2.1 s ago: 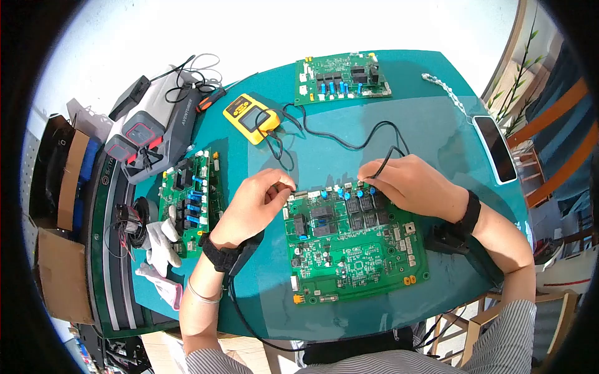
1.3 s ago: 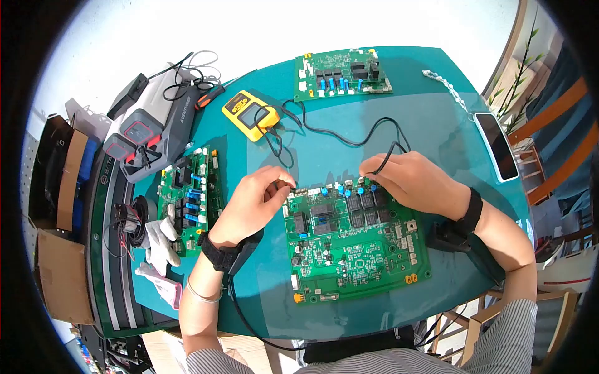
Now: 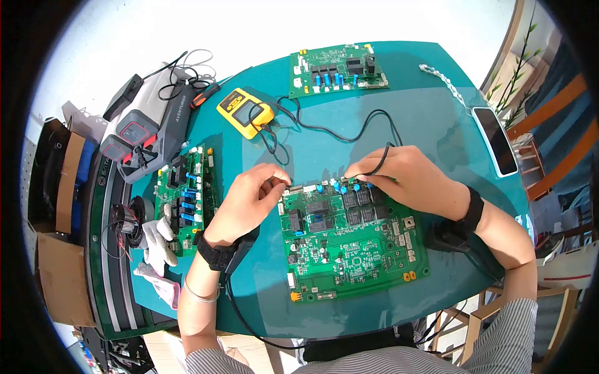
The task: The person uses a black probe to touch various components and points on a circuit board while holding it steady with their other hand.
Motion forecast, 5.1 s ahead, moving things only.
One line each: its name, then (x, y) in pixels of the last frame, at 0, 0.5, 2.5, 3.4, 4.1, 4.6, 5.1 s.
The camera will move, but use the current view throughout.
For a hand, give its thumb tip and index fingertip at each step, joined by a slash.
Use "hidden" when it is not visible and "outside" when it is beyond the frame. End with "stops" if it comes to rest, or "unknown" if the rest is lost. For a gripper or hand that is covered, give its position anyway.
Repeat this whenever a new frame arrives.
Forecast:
right hand: (364, 178)/(350, 174) (364, 178)/(354, 174) (367, 183)/(359, 180) (367, 187)/(358, 183) (374, 181)/(363, 176) stops

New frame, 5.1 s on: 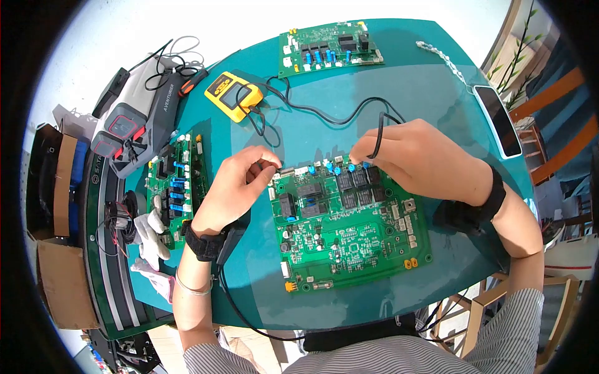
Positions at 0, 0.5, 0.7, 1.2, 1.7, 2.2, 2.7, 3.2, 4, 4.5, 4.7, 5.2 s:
large green circuit board: (349, 223) (349, 223) (349, 223) (349, 223) (349, 223) (349, 223) (349, 223) (349, 223) (349, 223) (348, 225) (349, 210) (340, 195)
black probe with cable: (369, 157) (369, 159) (388, 133) (388, 136) (391, 139) (393, 140) (391, 140) (402, 151) (402, 163) (402, 163) (398, 146) (392, 135)
left hand: (271, 171)/(276, 167) (270, 172)/(276, 167) (270, 172)/(275, 168) (271, 171)/(275, 167) (271, 171)/(275, 167) (269, 172)/(275, 167) (270, 172)/(274, 167) (270, 173)/(275, 167) (272, 171)/(276, 167) (296, 226)/(299, 168) (297, 215)/(296, 162) (288, 186)/(283, 150)
right hand: (374, 163)/(358, 157) (372, 164)/(363, 159) (385, 146)/(375, 140) (390, 144)/(383, 142) (390, 145)/(384, 142) (394, 151)/(392, 145) (387, 150)/(387, 144) (402, 165)/(402, 153) (403, 171)/(402, 158) (399, 169)/(399, 160) (397, 156)/(397, 150) (391, 143)/(392, 132)

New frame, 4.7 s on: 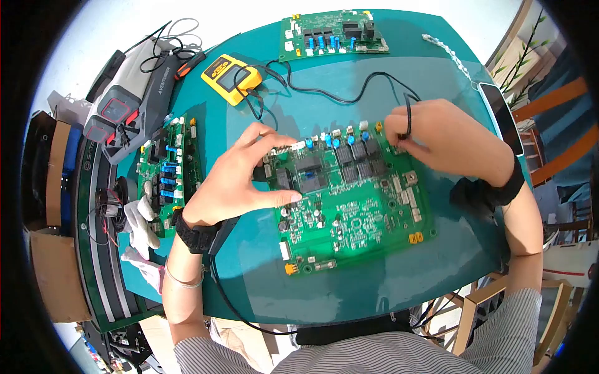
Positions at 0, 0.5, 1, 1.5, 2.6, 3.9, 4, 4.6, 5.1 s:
large green circuit board: (349, 200) (340, 184) stops
black probe with cable: (403, 137) (398, 124) (383, 137) (384, 146) (384, 149) (492, 111) (488, 106) (460, 92) (411, 166)
left hand: (294, 203)/(294, 148) (286, 173)/(282, 135) (284, 173)/(283, 139) (284, 174)/(284, 139) (284, 175)/(284, 138) (287, 174)/(283, 139) (286, 174)/(282, 140) stops
right hand: (401, 147)/(402, 140) (396, 133)/(397, 122) (381, 147)/(384, 134) (378, 155)/(381, 138) (381, 159)/(382, 145) (488, 110)/(483, 110) (486, 104)/(480, 105) (463, 98)/(459, 98) (419, 162)/(418, 157)

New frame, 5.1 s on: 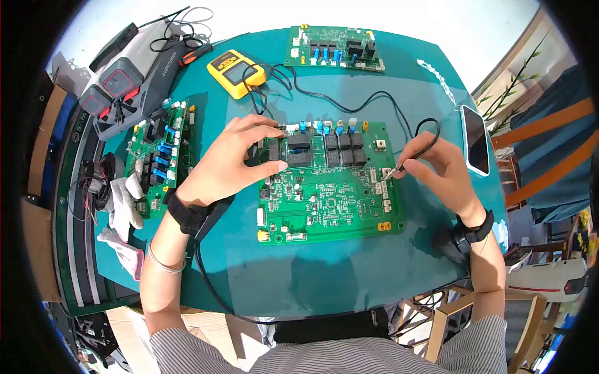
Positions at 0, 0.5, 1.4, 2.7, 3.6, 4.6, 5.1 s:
black probe with cable: (397, 170) (402, 181) (400, 181) (401, 183) (402, 193) (409, 179) (401, 186)
right hand: (404, 167)/(403, 163) (395, 186)/(397, 177) (397, 187)/(396, 174) (395, 186)/(395, 175) (392, 196)/(391, 184) (402, 180)/(406, 173) (392, 190)/(396, 178)

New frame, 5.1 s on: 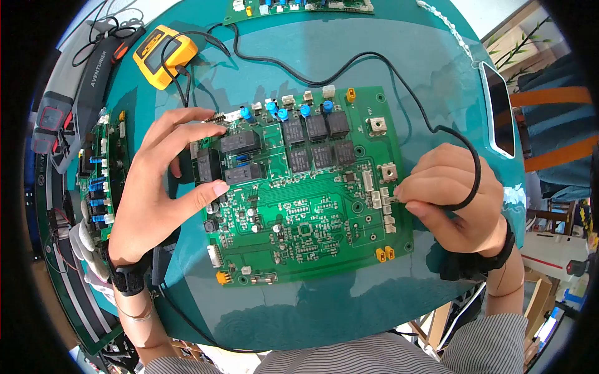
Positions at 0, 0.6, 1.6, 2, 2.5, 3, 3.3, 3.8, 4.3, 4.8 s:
black probe with cable: (412, 202) (415, 208) (419, 220) (418, 230) (416, 238) (418, 238) (425, 244) (420, 248) (420, 252) (419, 265)
right hand: (397, 203)/(405, 192) (401, 209)/(405, 201) (399, 219)/(409, 211) (400, 229)/(409, 222) (398, 236)/(407, 226) (399, 236)/(407, 228) (399, 239)/(411, 232) (399, 243)/(407, 235) (399, 247)/(407, 239) (399, 257)/(405, 252)

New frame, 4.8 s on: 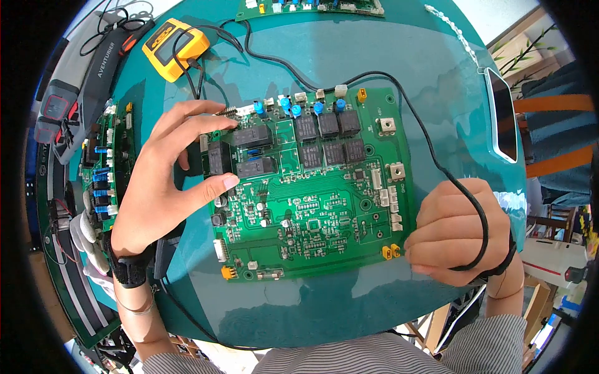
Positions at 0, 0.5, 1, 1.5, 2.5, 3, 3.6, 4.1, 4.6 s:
large green circuit board: (311, 185) (311, 185) (311, 185) (310, 185) (311, 185) (310, 185) (321, 189) (325, 186) (330, 209)
black probe with cable: (425, 263) (419, 267) (430, 266) (423, 266) (419, 268) (417, 283) (429, 262) (423, 189) (439, 177)
left hand: (231, 185)/(227, 125) (229, 184)/(230, 125) (229, 183)/(230, 124) (228, 183)/(230, 125) (230, 182)/(229, 124) (240, 188)/(224, 125) (239, 203)/(232, 137) (235, 198)/(236, 134) (239, 220)/(252, 156)
right hand: (405, 254)/(412, 249) (396, 265)/(404, 254) (401, 268)/(412, 254) (396, 266)/(410, 253) (394, 267)/(407, 254) (398, 290)/(403, 277) (411, 265)/(418, 265) (417, 190)/(416, 177) (433, 177)/(441, 172)

